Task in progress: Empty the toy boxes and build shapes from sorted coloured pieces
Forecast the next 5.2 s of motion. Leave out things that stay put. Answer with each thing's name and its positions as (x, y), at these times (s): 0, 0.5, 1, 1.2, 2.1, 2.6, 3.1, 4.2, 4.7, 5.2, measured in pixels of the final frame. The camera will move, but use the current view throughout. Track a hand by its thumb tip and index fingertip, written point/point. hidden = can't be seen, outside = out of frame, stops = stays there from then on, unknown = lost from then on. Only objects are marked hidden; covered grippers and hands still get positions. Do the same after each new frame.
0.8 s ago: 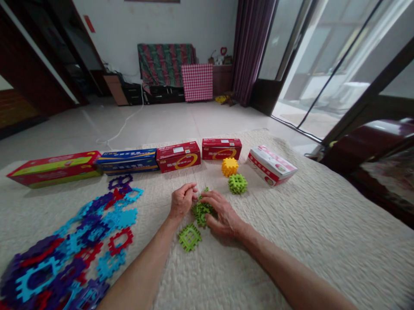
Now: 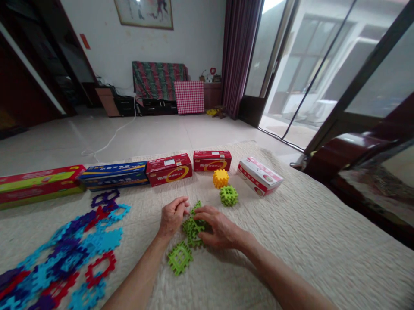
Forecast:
green square frame piece: (197, 228) (220, 198) (229, 192) (228, 193) (226, 193) (226, 193) (226, 193) hidden hidden hidden
green square frame piece: hidden (197, 237) (197, 237) (197, 237) (197, 237) (196, 232) (206, 225) (229, 190) stops
left hand: (185, 202)/(188, 199) (186, 203)/(188, 199) (185, 203)/(188, 200) (183, 203)/(186, 199) (180, 202)/(184, 196) (179, 202)/(183, 196) (179, 202)/(183, 196) (181, 202)/(185, 197) (177, 201)/(180, 195) (178, 201)/(181, 195)
right hand: (203, 234)/(192, 222) (218, 206)/(211, 192) (230, 196)/(225, 183) (226, 196)/(220, 186) (206, 229)/(191, 221) (202, 237)/(191, 237) (208, 239)/(198, 222) (233, 196)/(224, 181) (202, 233)/(192, 227) (195, 233)/(191, 235)

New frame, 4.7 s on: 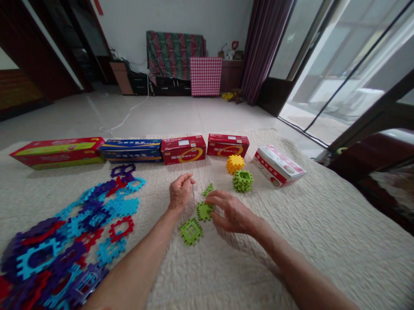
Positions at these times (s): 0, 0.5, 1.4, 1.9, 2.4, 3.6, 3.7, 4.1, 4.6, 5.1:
solid green square piece: (204, 211) (202, 205) (219, 205) (244, 174) (243, 176) (243, 176) (243, 176) hidden hidden hidden
green square window piece: (191, 231) (191, 231) (191, 231) (191, 231) (191, 231) (202, 223) (204, 222) (245, 173) stops
right hand: (214, 213)/(204, 206) (207, 212)/(203, 213) (223, 212)/(220, 201) (244, 178)/(246, 171) (220, 205)/(214, 198) (207, 233)/(202, 223) (211, 229)/(202, 218) (249, 179)/(244, 167) (226, 194)/(217, 186) (214, 193)/(211, 196)

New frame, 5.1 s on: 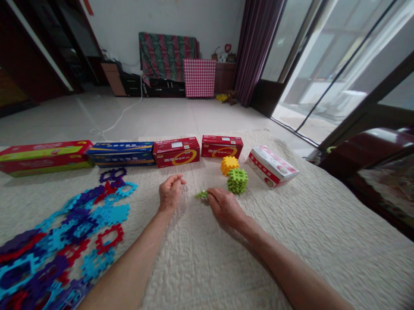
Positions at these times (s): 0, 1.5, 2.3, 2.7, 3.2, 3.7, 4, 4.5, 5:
green triangle piece: (202, 195) (235, 174) (241, 174) stops
pile of red, blue and purple pieces: (65, 239) (65, 239) (65, 239) (65, 239) (65, 239) outside outside (14, 307) (52, 303)
left hand: (180, 181)/(183, 176) (180, 181)/(183, 176) (181, 181)/(186, 175) (182, 202)/(189, 194) (24, 233)/(41, 217) outside/(19, 234) (34, 241)/(50, 227) (78, 231)/(86, 221) (101, 224)/(110, 212)
right hand: (209, 196)/(205, 199) (237, 176)/(230, 172) (211, 194)/(208, 194) (211, 203)/(205, 198) outside/(71, 300) outside outside outside (132, 268)/(124, 247)

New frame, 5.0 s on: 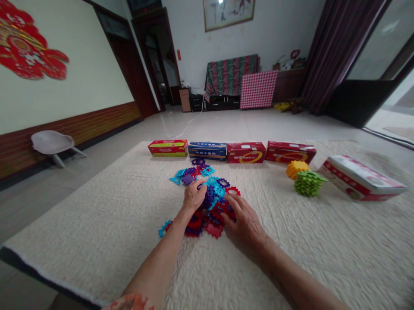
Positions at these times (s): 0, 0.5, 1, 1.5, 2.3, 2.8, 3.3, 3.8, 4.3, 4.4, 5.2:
pile of red, blue and purple pieces: (206, 203) (205, 204) (208, 205) (208, 205) (207, 206) (212, 205) (210, 204) (215, 204) (229, 207) (230, 208) (226, 210)
left hand: (205, 185)/(207, 181) (182, 166)/(181, 165) (197, 171)/(198, 169) (210, 169)/(211, 170) (208, 167)/(205, 162) (220, 173)/(222, 174) (179, 186)/(181, 185) (194, 204)/(193, 196) (217, 199)/(216, 193) (217, 196)/(219, 192) (204, 171)/(203, 169)
right hand: (225, 213)/(223, 198) (237, 200)/(237, 190) (238, 201)/(235, 192) (238, 202)/(235, 192) (239, 203)/(235, 192) (240, 201)/(237, 192) (239, 199)/(237, 191) (241, 202)/(239, 193) (255, 204)/(254, 194) (258, 202)/(257, 193) (253, 206)/(249, 195)

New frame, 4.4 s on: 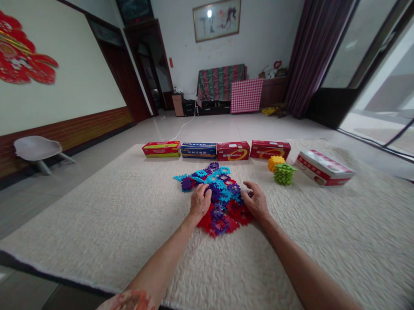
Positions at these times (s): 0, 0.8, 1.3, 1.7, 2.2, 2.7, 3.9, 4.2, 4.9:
red square window piece: hidden hidden hidden (246, 218) (246, 218) (246, 218) (250, 211) (248, 207) (250, 215)
left hand: (207, 188)/(209, 185) (196, 168)/(196, 167) (204, 165)/(202, 163) (221, 178)/(225, 175) (232, 194)/(239, 190) (237, 200)/(240, 195) (232, 198)/(235, 201) (242, 198)/(238, 204) (242, 197)/(243, 200)
right hand: (243, 191)/(242, 184) (238, 194)/(235, 185) (239, 191)/(237, 184) (245, 188)/(243, 183) (248, 185)/(246, 182) (255, 191)/(252, 187) (247, 217)/(242, 204) (248, 210)/(245, 200) (257, 212)/(249, 204)

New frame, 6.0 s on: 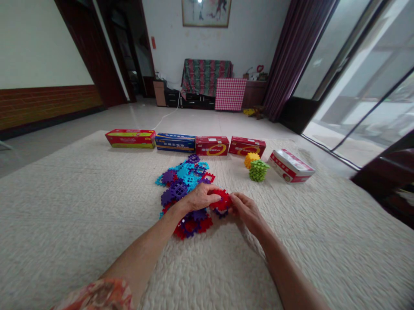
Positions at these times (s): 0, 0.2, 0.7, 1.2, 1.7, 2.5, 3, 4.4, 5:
red square window piece: (221, 201) (220, 200) (229, 174) (227, 176) (227, 176) (227, 176) hidden hidden hidden
solid red square piece: hidden hidden (205, 224) (205, 224) (203, 220) (198, 205) (227, 177) stops
solid purple square piece: (199, 214) (199, 214) (199, 214) (199, 214) (197, 203) (190, 191) (191, 188) hidden hidden
left hand: (221, 198)/(225, 199) (221, 197)/(225, 198) (184, 168)/(188, 166) (202, 198)/(206, 188) (196, 212)/(201, 199) (192, 190)/(194, 188) (194, 189)/(196, 180) (191, 187)/(194, 183) (190, 186)/(194, 182)
right hand: (231, 194)/(229, 202) (224, 198)/(222, 200) (231, 173)/(231, 178) (219, 196)/(217, 193) (206, 217)/(206, 216) (203, 213)/(200, 214) (232, 179)/(232, 176) (203, 203)/(199, 204) (203, 211)/(199, 210)

